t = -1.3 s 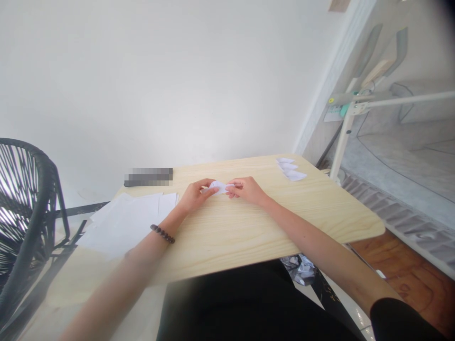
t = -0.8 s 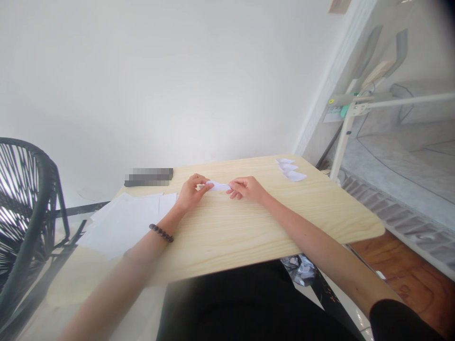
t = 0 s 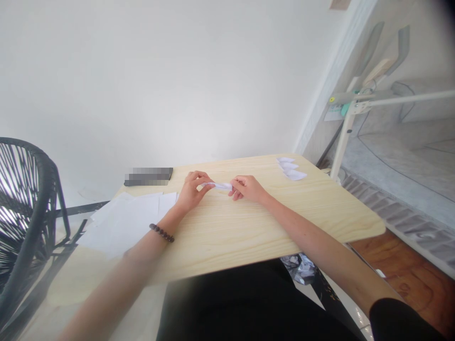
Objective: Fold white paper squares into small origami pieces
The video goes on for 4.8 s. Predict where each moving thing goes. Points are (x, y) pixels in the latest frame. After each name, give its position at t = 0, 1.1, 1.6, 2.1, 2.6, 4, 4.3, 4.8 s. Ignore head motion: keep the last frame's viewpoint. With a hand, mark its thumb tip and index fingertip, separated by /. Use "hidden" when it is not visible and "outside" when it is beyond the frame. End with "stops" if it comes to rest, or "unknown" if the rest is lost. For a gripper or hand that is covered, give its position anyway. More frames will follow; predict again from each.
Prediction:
left hand: (213, 186)/(215, 184) (213, 185)/(211, 181) (214, 186)/(213, 183) (217, 189)/(218, 187) (220, 191)/(221, 187) (213, 189)/(213, 186) (218, 191)/(218, 190) (221, 197)/(220, 193)
right hand: (232, 183)/(232, 190) (230, 185)/(224, 179) (229, 185)/(227, 185) (228, 187)/(227, 187) (228, 187)/(225, 188) (231, 183)/(229, 178) (228, 186)/(225, 186) (228, 187)/(228, 193)

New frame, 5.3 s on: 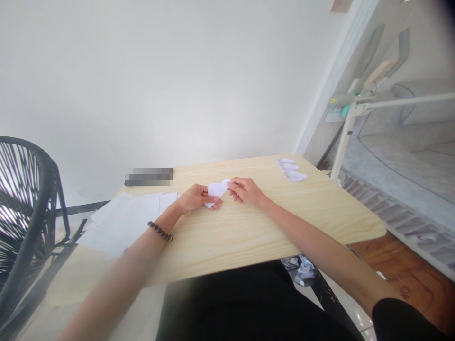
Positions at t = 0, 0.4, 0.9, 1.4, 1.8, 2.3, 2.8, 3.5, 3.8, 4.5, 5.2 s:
folded white origami paper: (217, 190) (218, 189) (220, 186) (218, 190) (216, 194) (214, 199) (211, 201) (208, 201) (209, 203) stops
left hand: (220, 201)/(222, 198) (219, 203)/(220, 200) (220, 202)/(219, 201) (222, 199)/(221, 206) (221, 197)/(221, 205) (221, 196)/(220, 205) (219, 191)/(221, 198) (218, 189)/(220, 197) (218, 190)/(220, 197) (220, 193)/(220, 197) (220, 194)/(219, 198)
right hand: (230, 185)/(230, 193) (231, 182)/(232, 191) (233, 179)/(229, 181) (227, 186)/(229, 193) (226, 188)/(227, 194) (226, 190)/(224, 193) (225, 191)/(221, 190) (224, 193)/(220, 193) (224, 194)/(220, 194) (226, 195)/(223, 198) (226, 197)/(224, 201)

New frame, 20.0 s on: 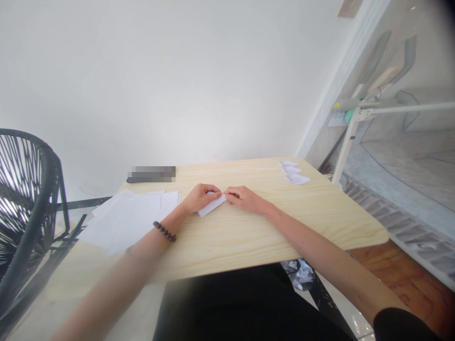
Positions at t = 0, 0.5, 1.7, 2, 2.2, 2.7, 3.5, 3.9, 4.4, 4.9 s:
folded white origami paper: (212, 205) (212, 204) (213, 204) (213, 204) (213, 203) (224, 182) (224, 179) (224, 183) (225, 180) (224, 179)
left hand: (221, 194)/(221, 198) (221, 194)/(222, 198) (221, 195)/(221, 199) (221, 194)/(221, 198) (220, 192)/(221, 197) (217, 187)/(213, 183) (212, 183)/(212, 181) (217, 186)/(216, 183) stops
right hand: (229, 198)/(228, 203) (231, 197)/(227, 204) (229, 199)/(230, 208) (229, 196)/(229, 205) (230, 196)/(228, 204) (238, 181)/(235, 188) (237, 181)/(235, 183) stops

